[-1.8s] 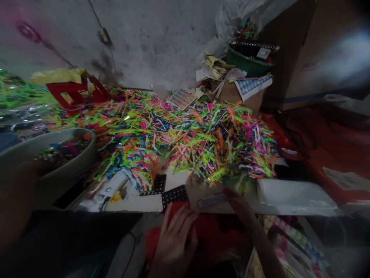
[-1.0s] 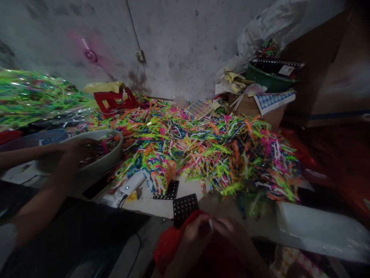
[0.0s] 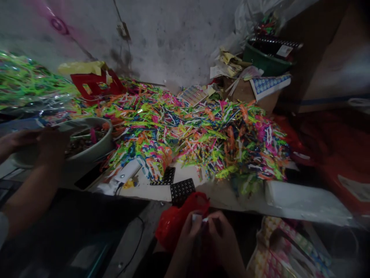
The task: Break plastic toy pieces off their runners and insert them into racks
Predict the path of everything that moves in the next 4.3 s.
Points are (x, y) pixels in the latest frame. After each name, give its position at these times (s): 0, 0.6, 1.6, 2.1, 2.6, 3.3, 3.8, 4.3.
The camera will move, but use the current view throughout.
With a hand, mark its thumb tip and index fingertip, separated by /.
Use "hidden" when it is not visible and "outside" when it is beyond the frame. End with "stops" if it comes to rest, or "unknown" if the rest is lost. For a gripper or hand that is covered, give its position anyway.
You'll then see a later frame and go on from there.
red plastic bag: (182, 220) (182, 220) (182, 220) (182, 220) (182, 220) (182, 220) (182, 220) (200, 222)
small white packet: (200, 221) (202, 226) (203, 229) (207, 224) (209, 223) hidden hidden (185, 212)
left hand: (201, 214)/(203, 215) (205, 213)/(205, 217) (206, 213)/(203, 223) unknown
right hand: (210, 218)/(207, 223) (218, 224)/(217, 230) (220, 218)/(219, 215) (214, 223)/(212, 224) (214, 225)/(209, 219) (217, 226)/(212, 222) (217, 230)/(213, 225) (218, 229)/(213, 225)

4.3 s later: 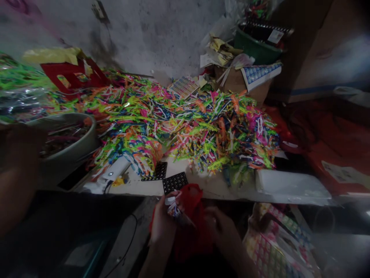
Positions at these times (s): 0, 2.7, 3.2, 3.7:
red plastic bag: (188, 215) (192, 209) stops
left hand: (169, 194)/(175, 195) (184, 214)/(178, 205) (175, 217)/(178, 215) (171, 210)/(172, 204)

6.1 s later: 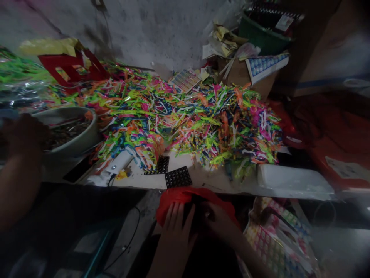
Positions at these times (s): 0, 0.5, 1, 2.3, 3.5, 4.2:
left hand: (189, 229)/(194, 206) (204, 222)/(207, 209) (198, 216)/(202, 204) (202, 216)/(203, 215) (204, 226)/(201, 221) (202, 219)/(201, 214)
right hand: (205, 218)/(199, 207) (205, 210)/(203, 217) (205, 211)/(202, 208) (208, 213)/(204, 212) (202, 210)/(199, 215) (204, 208)/(199, 209)

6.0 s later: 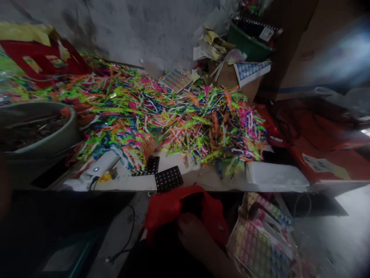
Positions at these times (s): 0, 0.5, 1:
right hand: (179, 226)/(175, 222) (192, 211)/(188, 208) unknown

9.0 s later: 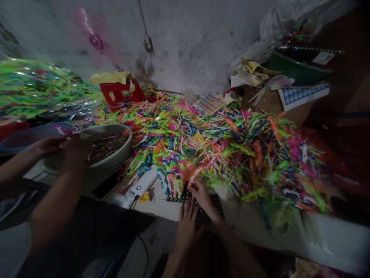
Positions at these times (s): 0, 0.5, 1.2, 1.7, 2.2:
right hand: (188, 186)/(189, 186) (188, 186)/(186, 184) (186, 186)/(186, 181) (272, 232)/(269, 223) (267, 218)/(263, 211)

